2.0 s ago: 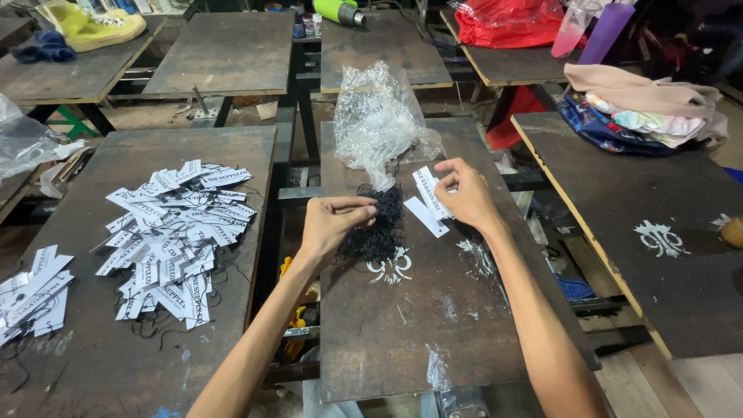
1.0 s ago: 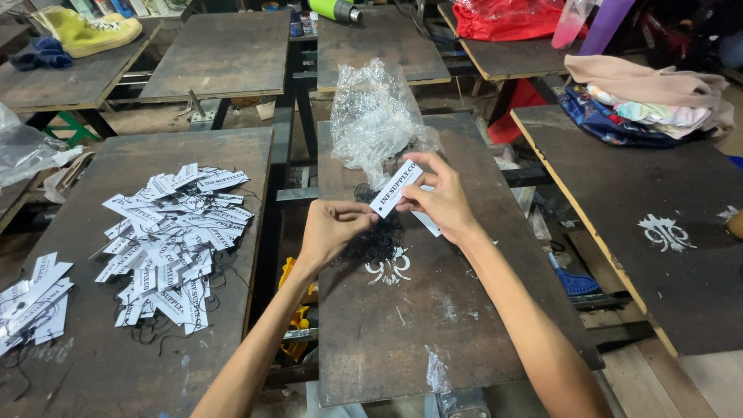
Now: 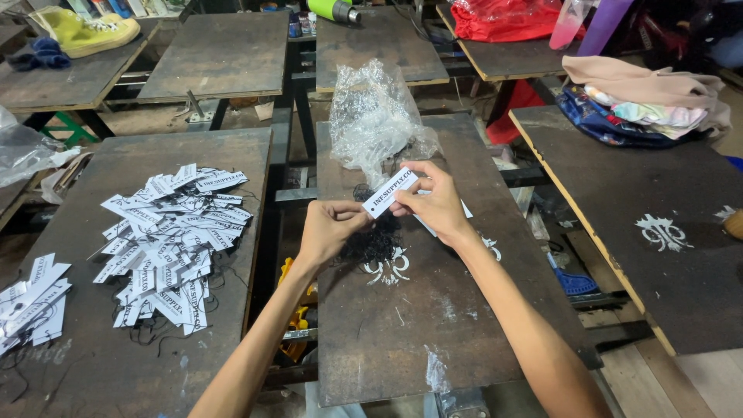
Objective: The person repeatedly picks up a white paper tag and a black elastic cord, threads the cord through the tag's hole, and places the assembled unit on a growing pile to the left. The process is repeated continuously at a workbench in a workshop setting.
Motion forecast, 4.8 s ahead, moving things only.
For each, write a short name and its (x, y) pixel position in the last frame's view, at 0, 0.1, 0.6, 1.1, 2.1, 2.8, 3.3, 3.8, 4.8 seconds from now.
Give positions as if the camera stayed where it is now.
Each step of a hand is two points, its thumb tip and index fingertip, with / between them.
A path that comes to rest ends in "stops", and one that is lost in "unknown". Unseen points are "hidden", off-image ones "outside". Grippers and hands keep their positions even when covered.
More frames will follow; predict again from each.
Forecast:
white printed paper tag: (390, 193) (392, 192) (391, 189) (386, 197) (392, 194) (369, 190) (246, 151) (167, 177) hidden
thin black elastic cord: (369, 216) (371, 215) (371, 211) (372, 212) (403, 183) (367, 185) (225, 172) hidden hidden
left hand: (369, 215)/(371, 208) (371, 216)/(373, 207) (373, 210)/(375, 204) (371, 211)/(372, 206) (360, 205)/(365, 201) (341, 192)/(345, 184) (228, 167)/(230, 161) (148, 187)/(147, 190) (292, 175)/(297, 167)
right hand: (397, 196)/(400, 166) (398, 195)/(403, 165) (399, 196)/(404, 164) (377, 209)/(374, 208) (449, 153)/(448, 157) (403, 186)/(401, 181) (405, 189)/(401, 183) (399, 189)/(397, 187) (372, 237)/(368, 229)

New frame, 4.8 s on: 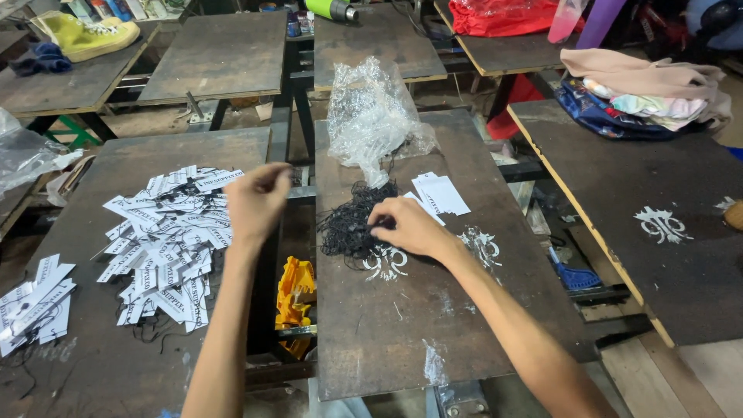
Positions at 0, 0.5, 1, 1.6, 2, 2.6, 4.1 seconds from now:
tangled bunch of black cords: (356, 223) (375, 213) (375, 210) (367, 216) (361, 207) (372, 195) (364, 203)
thin black elastic cord: hidden hidden hidden hidden hidden (346, 200) (388, 207)
left hand: (291, 175)/(297, 167) (351, 217)/(358, 202) (357, 213)/(360, 186) (343, 202)/(343, 196) (331, 190)/(333, 186) (351, 207)/(345, 190) (380, 221)/(390, 209)
right hand: (373, 235)/(369, 228) (398, 180)/(400, 170) (395, 179)/(389, 168) (395, 179)/(398, 170) (382, 218)/(372, 198) (405, 176)/(403, 169) (407, 182)/(414, 177)

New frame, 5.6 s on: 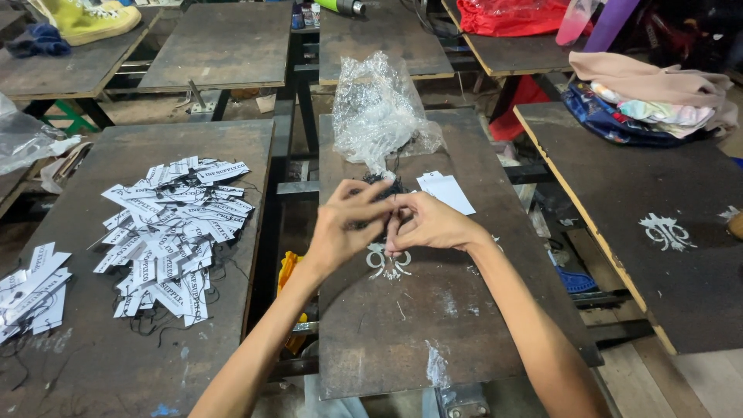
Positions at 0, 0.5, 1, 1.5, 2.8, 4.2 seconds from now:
white printed paper tag: (426, 212) (426, 212) (426, 212) (426, 210) (407, 216) (407, 220)
thin black elastic cord: (390, 207) (390, 206) (353, 181) (361, 186) (377, 208) (383, 211)
left hand: (383, 215)/(399, 201) (383, 223)/(392, 215) (356, 181)/(356, 170) (361, 187)/(359, 174) (377, 210)/(378, 202) (381, 212)/(385, 207)
right hand: (392, 252)/(371, 220) (395, 255)/(374, 224) (437, 213)/(431, 204) (434, 221)/(437, 206) (402, 209)/(397, 199) (400, 212)/(391, 203)

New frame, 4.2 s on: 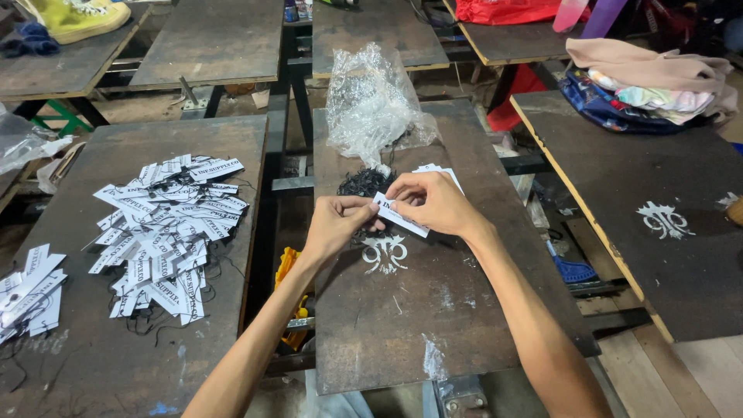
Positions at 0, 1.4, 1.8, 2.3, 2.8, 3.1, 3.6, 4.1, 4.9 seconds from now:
white printed paper tag: (401, 215) (397, 213) (396, 210) (377, 174) (375, 193) (375, 197) (305, 143) (158, 166) (160, 168)
thin black elastic cord: (377, 206) (382, 188) (406, 171) (389, 168) (370, 178) (372, 177) (280, 167) hidden hidden
left hand: (376, 207)/(380, 201) (369, 201)/(373, 199) (366, 197)/(368, 197) (347, 177)/(349, 170) (351, 185)/(351, 180) (347, 187)/(350, 183) (285, 161)/(287, 156) (139, 172)/(138, 169) (248, 168)/(249, 161)
right hand: (395, 206)/(385, 198) (394, 174)/(398, 174) (453, 138)/(452, 143) (436, 165)/(436, 166) (397, 172)/(398, 178) (404, 170)/(404, 173) (391, 185)/(391, 183) (403, 182)/(402, 179) (410, 193)/(409, 191)

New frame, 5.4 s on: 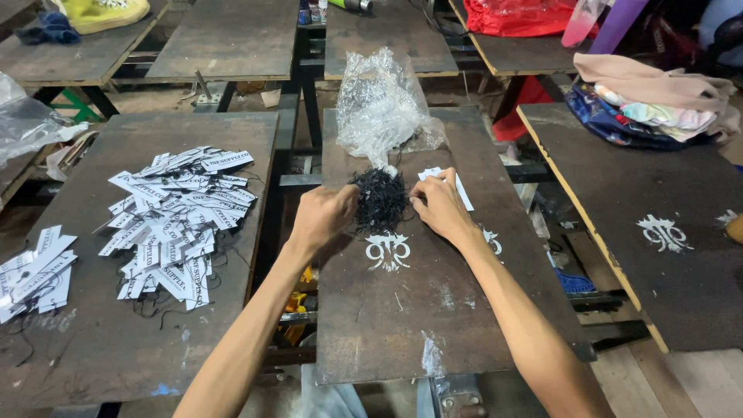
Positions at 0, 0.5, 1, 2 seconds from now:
thin black elastic cord: hidden (373, 200) (387, 202) (395, 211)
left hand: (350, 202)/(354, 196) (369, 207)/(373, 204) (374, 198)/(397, 200) (387, 220)/(396, 209)
right hand: (414, 202)/(412, 199) (415, 188)/(416, 185) (385, 196)/(383, 195) (403, 204)/(396, 202)

